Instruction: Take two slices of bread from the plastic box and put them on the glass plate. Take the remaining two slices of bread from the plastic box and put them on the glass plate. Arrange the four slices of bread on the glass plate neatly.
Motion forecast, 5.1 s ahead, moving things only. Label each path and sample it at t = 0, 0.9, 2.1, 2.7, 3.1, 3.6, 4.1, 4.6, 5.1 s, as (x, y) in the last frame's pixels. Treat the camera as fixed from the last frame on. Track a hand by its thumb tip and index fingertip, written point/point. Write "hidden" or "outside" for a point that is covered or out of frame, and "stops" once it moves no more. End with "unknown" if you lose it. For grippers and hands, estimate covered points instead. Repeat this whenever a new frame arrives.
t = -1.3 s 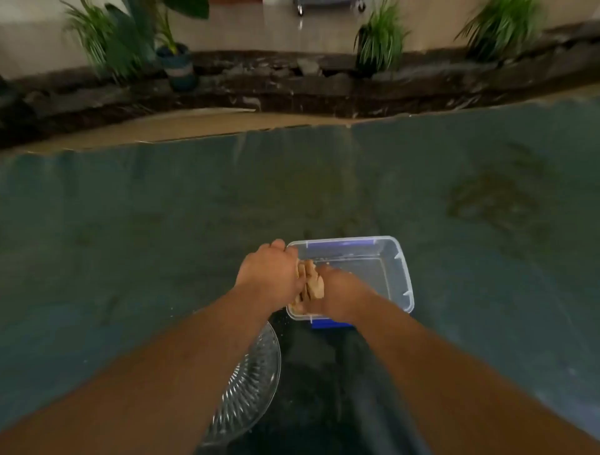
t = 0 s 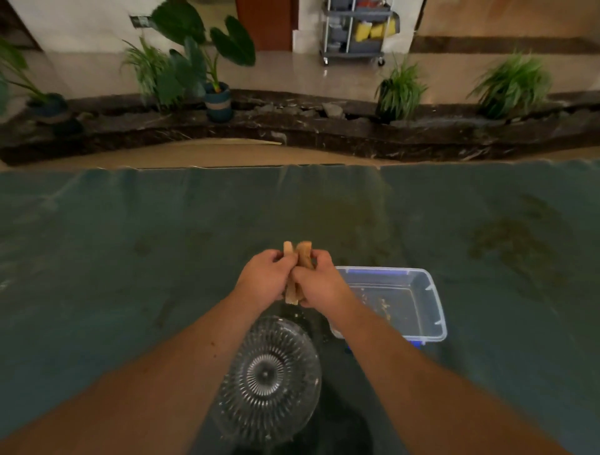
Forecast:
slice of bread: (290, 272) (234, 355) (237, 344) stops
slice of bread with dark crust: (305, 263) (278, 351) (288, 345) stops
slice of bread: hidden (330, 299) (337, 303) (340, 306) (325, 283) (238, 342) (234, 385) (240, 386) (243, 386)
torn slice of bread: hidden (337, 306) (344, 311) (351, 304) (345, 295) (294, 308) (278, 382) (280, 391) (285, 385)
left hand: (296, 255)/(294, 268) (228, 367)/(221, 337) (339, 279)/(329, 288) (340, 288)/(335, 286) (319, 276)/(315, 269) (227, 315)/(229, 313) (223, 371)/(218, 359) (239, 388)/(240, 355) (240, 379)/(241, 351)
right hand: (291, 269)/(303, 255) (281, 362)/(275, 332) (334, 286)/(348, 296) (350, 292)/(349, 306) (349, 277)/(345, 287) (312, 301)/(303, 301) (304, 358)/(307, 357) (276, 375)/(285, 354) (278, 372)/(269, 369)

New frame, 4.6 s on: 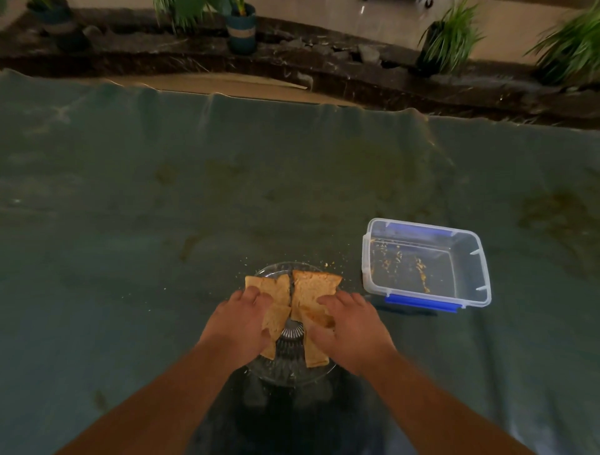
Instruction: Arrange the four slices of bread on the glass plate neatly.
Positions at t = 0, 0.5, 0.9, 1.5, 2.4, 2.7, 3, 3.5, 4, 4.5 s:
slice of bread: (270, 327) (271, 328) (269, 330) (271, 333) (269, 355) (270, 356) (271, 356) (272, 347) (276, 351) (276, 351)
torn slice of bread: (317, 337) (322, 331) (309, 334) (307, 334) (308, 350) (306, 351) (306, 349) (304, 343) (300, 349) (300, 349)
left hand: (268, 329)/(269, 298) (268, 321)/(269, 294) (274, 322)/(268, 295) (276, 324)/(269, 301) (276, 334)/(269, 316) (281, 331)/(280, 302) (286, 325)/(280, 300) (275, 351)/(265, 325) (284, 307)/(276, 274) (287, 314)/(278, 284)
right hand: (311, 321)/(318, 302) (312, 318)/(301, 314) (315, 314)/(317, 293) (323, 319)/(313, 297) (305, 329)/(309, 317) (303, 329)/(302, 300) (305, 322)/(305, 296) (301, 352)/(307, 327) (287, 308)/(301, 272) (292, 313)/(305, 278)

